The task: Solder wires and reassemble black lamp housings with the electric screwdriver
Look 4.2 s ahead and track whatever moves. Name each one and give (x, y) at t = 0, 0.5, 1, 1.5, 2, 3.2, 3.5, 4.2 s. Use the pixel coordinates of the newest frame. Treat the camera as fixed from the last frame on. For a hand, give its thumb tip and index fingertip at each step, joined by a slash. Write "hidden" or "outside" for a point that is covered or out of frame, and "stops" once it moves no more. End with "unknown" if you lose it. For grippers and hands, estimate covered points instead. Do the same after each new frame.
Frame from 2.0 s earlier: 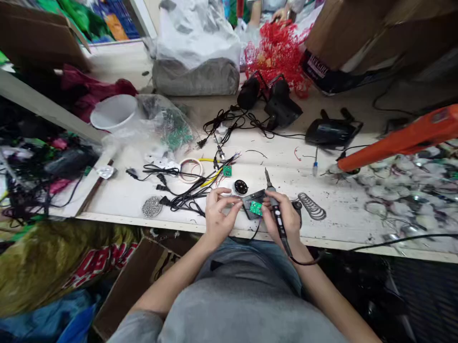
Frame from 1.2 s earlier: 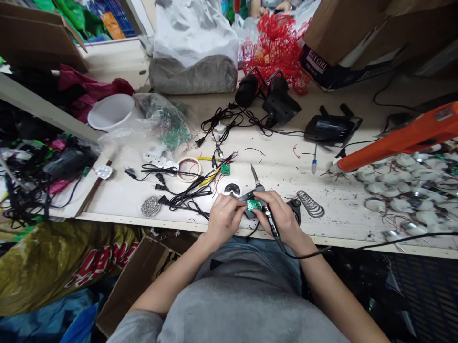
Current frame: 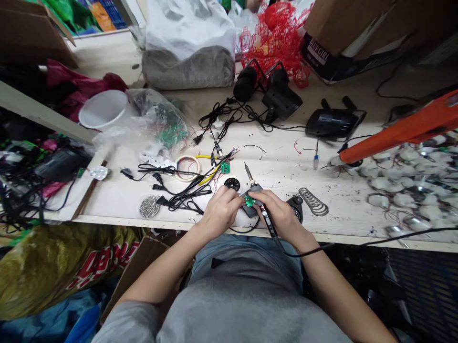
soldering iron: (264, 211) (319, 247) (313, 252) (308, 247) (304, 251) hidden hidden (341, 266)
left hand: (241, 201)/(243, 203) (242, 199)/(243, 200) (244, 199)/(244, 200) (243, 198)/(243, 201) (242, 198)/(243, 200) (242, 198)/(243, 199) (243, 197)/(243, 199) (207, 211)/(208, 214)
right hand: (257, 207)/(247, 193) (287, 219)/(281, 208) (283, 229)/(274, 219) (278, 227)/(270, 218) (273, 228)/(267, 218) unknown

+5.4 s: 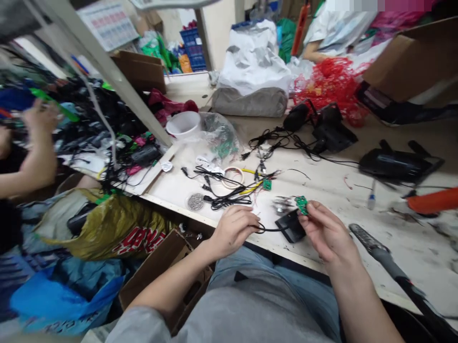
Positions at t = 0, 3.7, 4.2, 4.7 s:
left hand: (256, 225)/(260, 226) (41, 111)/(49, 118) (46, 145)/(55, 147) (91, 196)/(91, 193)

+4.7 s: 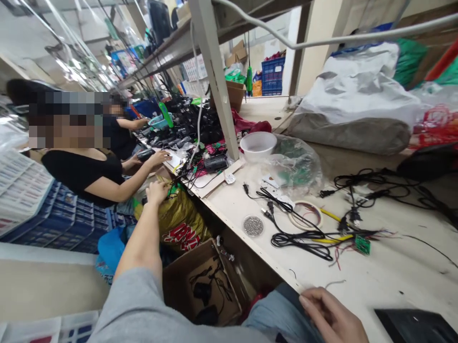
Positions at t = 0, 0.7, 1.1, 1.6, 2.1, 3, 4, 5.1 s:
round black and white lamp module: hidden hidden hidden hidden hidden (411, 326) (433, 294) (448, 323)
small green circuit board: hidden hidden hidden hidden hidden outside (339, 256) (386, 339)
left hand: (168, 183)/(168, 181) (294, 211)/(304, 210) (251, 209)/(251, 206) (222, 252)/(219, 249) (225, 252)/(223, 250) outside/(402, 271) (313, 267)/(309, 267) (405, 334)/(406, 299)
right hand: (300, 298)/(301, 305) (365, 333)/outside outside (316, 323)/(310, 318) (293, 304)/(289, 305) outside/(378, 271) (433, 267)/(418, 286) (446, 290)/(440, 323)

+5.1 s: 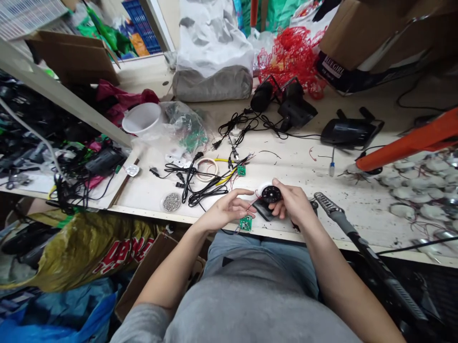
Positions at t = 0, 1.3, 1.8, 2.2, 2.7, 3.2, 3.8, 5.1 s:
soldering iron: (364, 248) (364, 248) (364, 248) (364, 248) (364, 248) (364, 248) (364, 248) (426, 309)
round black and white lamp module: (270, 193) (266, 197) (271, 201) (272, 202) (272, 200) (271, 203) (280, 201) (280, 201)
small green circuit board: (245, 224) (240, 213) (246, 216) hidden hidden hidden hidden (261, 220)
left hand: (250, 215)/(252, 195) (260, 207)/(250, 215) (265, 214)/(259, 220) (263, 213)/(260, 216) (270, 215)/(259, 210) (269, 219)/(263, 212) (267, 219)/(265, 212) (282, 216)/(273, 212)
right hand: (268, 177)/(269, 196) (262, 205)/(272, 182) (269, 209)/(276, 188) (271, 210)/(276, 192) (272, 209)/(276, 191) (272, 214)/(277, 195) (292, 223)/(291, 213) (373, 270)/(383, 271)

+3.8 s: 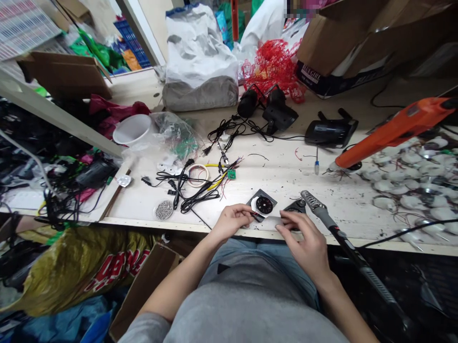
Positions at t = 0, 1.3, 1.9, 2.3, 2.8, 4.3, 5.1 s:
soldering iron: (347, 246) (400, 295) (338, 265) (332, 258) (322, 257) (316, 253) (314, 253)
left hand: (256, 220)/(254, 213) (270, 216)/(263, 212) (266, 213)/(260, 210) (265, 212)/(260, 210) (265, 214)/(261, 210) (259, 214)/(261, 210) (260, 213)/(263, 208)
right hand: (280, 222)/(279, 212) (353, 262)/(362, 261) (303, 238)/(300, 233) (304, 235)/(302, 231) (292, 232)/(290, 228) (290, 229)/(288, 225) (289, 228)/(287, 225)

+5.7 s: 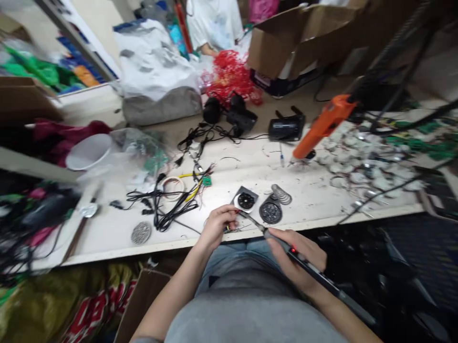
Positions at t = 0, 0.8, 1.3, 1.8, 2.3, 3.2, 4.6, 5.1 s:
soldering iron: (298, 256) (284, 248) (300, 258) (295, 257) (297, 256) (257, 220) (255, 213) (258, 213)
round black and white lamp module: (245, 200) (245, 200) (245, 200) (242, 202) (238, 205) (235, 205) (239, 203) (241, 203)
small green circuit board: (227, 228) (223, 229) (223, 229) (220, 230) (213, 226) (213, 223) hidden hidden
small green circuit board: (207, 181) (207, 181) (207, 181) (207, 181) (207, 181) hidden (221, 219) (222, 233)
left hand: (235, 216)/(238, 210) (234, 218)/(237, 211) (237, 220)/(238, 210) (231, 217)/(228, 205) (213, 218)/(209, 207) (211, 172)/(214, 172) (235, 214)/(235, 216) (238, 213)/(236, 214)
right hand: (270, 236)/(267, 232) (260, 228)/(258, 224) (274, 234)/(271, 231) (268, 235)/(266, 230) (270, 234)/(269, 228) (236, 219)/(248, 199) (245, 211)/(242, 194) (244, 211)/(245, 194)

